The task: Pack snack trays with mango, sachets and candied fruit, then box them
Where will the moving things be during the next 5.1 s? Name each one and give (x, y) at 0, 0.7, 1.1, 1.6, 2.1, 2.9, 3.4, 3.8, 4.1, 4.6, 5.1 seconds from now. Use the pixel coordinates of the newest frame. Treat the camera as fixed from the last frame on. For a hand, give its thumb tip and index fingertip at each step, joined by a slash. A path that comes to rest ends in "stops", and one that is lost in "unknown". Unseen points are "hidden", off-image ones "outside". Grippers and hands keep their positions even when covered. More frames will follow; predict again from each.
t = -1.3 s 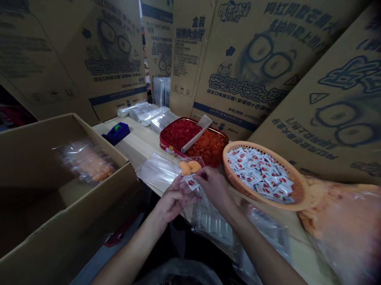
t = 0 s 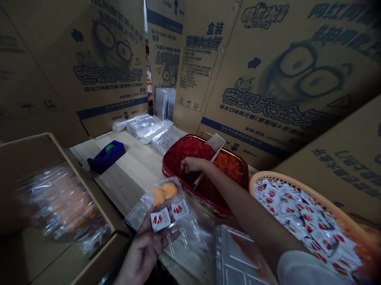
clear plastic snack tray: (170, 215) (166, 197) (162, 197) (163, 197) (163, 197) (165, 193) (166, 192) (167, 194) (166, 193) (168, 203) (171, 226)
white and red sachet: (179, 210) (172, 188) (170, 190) (171, 189) (171, 188) (171, 186) (172, 185) (173, 185) (171, 184) (173, 193) (177, 214)
red candied fruit piece: hidden hidden hidden hidden hidden (181, 210) (182, 209) (182, 209) (181, 208) (183, 220) (187, 248)
left hand: (156, 236)/(155, 203) (158, 210)/(152, 187) (159, 212)/(152, 187) (159, 212)/(154, 186) (159, 211)/(154, 185) (160, 208)/(154, 184) (161, 207)/(156, 181) (161, 207)/(154, 182) (160, 206)/(154, 182) (160, 218)/(155, 191) (161, 244)/(157, 210)
right hand: (187, 174)/(182, 172) (183, 170)/(180, 167) (179, 206)/(175, 206) (177, 206)/(176, 202) (167, 216)/(167, 214) (196, 165)/(196, 163) (181, 203)/(176, 201) (196, 171)/(194, 164) (196, 168)/(193, 166) (199, 160)/(195, 160) (200, 231)/(194, 224)

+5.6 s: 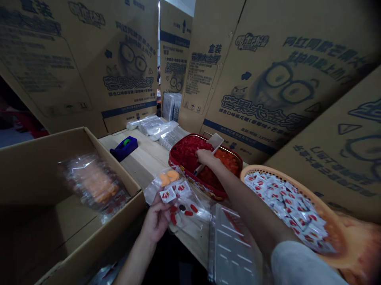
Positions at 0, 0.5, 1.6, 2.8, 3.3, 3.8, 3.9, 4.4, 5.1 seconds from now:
clear plastic snack tray: (177, 196) (178, 203) (188, 232) (202, 248) (200, 249) (244, 261) (254, 264) (275, 282) outside
clear plastic tray lid: hidden hidden (230, 249) (208, 243) (203, 252) (244, 261) (254, 264) (275, 282) outside
clear plastic sleeve bag: hidden hidden hidden hidden hidden (177, 203) (177, 203) (177, 203) (196, 194)
white and red sachet: (182, 188) (184, 195) (196, 223) (209, 242) (210, 245) (258, 261) (271, 266) (295, 283) outside
red candied fruit piece: (189, 213) (189, 223) (198, 264) hidden hidden hidden hidden hidden hidden
left hand: (169, 207)/(165, 185) (169, 214)/(165, 189) (176, 247)/(175, 212) (184, 231)/(194, 227) (190, 260)/(189, 221) (202, 207)/(201, 200) (200, 204)/(198, 197) (197, 213)/(201, 210) (207, 187)/(203, 189)
right hand: (197, 159)/(197, 158) (193, 161)/(195, 159) (229, 213)/(225, 207) (201, 191)/(201, 196) (201, 201)/(205, 196) (260, 246)/(256, 240) (273, 252)/(270, 244) (299, 268)/(293, 259) (314, 278)/(302, 263)

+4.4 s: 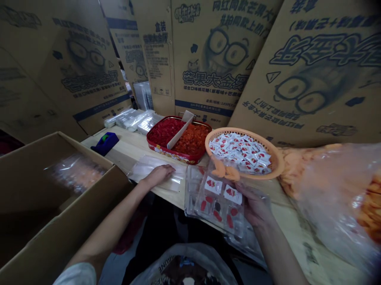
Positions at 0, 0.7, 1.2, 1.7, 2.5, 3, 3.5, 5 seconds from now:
clear plastic snack tray: (221, 198) (227, 198) (233, 195) (250, 184) (250, 153) (219, 170) (223, 174) (236, 150)
clear plastic tray lid: (221, 198) (227, 198) (233, 195) (250, 184) (250, 153) (219, 170) (223, 174) (236, 150)
clear plastic sleeve bag: (158, 173) (169, 161) (175, 146) (189, 196) (204, 193) (220, 218) hidden (191, 203)
white and red sachet: (233, 194) (237, 196) (246, 194) (265, 187) (262, 155) (228, 172) (237, 176) (243, 157)
left hand: (173, 176)/(177, 173) (173, 153)/(172, 156) (176, 135)/(169, 135) (196, 165)/(189, 162) (202, 184)/(190, 180) (186, 167)/(204, 170) unknown
right hand: (234, 184)/(233, 181) (241, 186)/(237, 181) (249, 184)/(244, 179) (269, 176)/(263, 172) (274, 148)/(271, 144) (230, 162)/(223, 157) (241, 165)/(235, 161) (260, 153)/(257, 148)

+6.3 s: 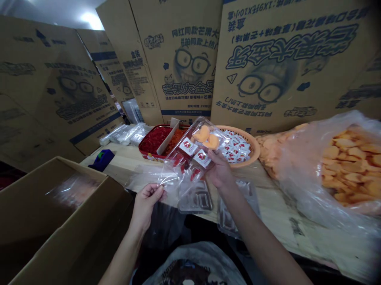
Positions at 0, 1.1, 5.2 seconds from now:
clear plastic snack tray: (195, 152) (172, 218) (108, 207)
clear plastic tray lid: (195, 152) (172, 218) (108, 207)
clear plastic sleeve bag: (167, 190) (166, 258) (108, 207)
white and red sachet: (202, 157) (183, 211) hidden
left hand: (163, 188)/(162, 188) (157, 198)/(166, 189) (103, 220)/(108, 220)
right hand: (207, 150)/(208, 147) (181, 171)/(182, 162) unknown

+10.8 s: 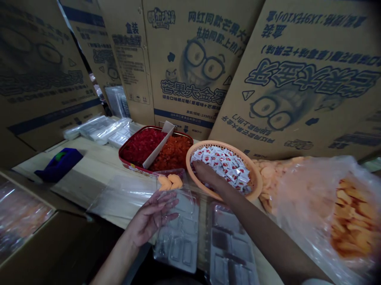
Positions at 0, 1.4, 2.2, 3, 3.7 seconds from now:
clear plastic snack tray: (170, 206) (160, 207) (146, 206) (117, 181) (112, 167)
orange mango slice: (164, 183) (155, 184) (136, 189) (98, 172) (93, 164)
orange mango slice: (176, 181) (165, 181) (147, 185) (109, 165) (100, 158)
white and red sachet: hidden (153, 204) (134, 210) (105, 186) (106, 169)
white and red sachet: hidden (168, 199) (157, 202) (124, 171) (115, 158)
left hand: (164, 206)/(165, 191) (155, 217)/(158, 190) (133, 222)/(138, 193) (108, 190)/(103, 174) (111, 172)/(101, 165)
right hand: (195, 172)/(190, 168) (167, 200)/(162, 203) (197, 173)/(196, 163) (147, 148)/(141, 143) (136, 147)/(135, 145)

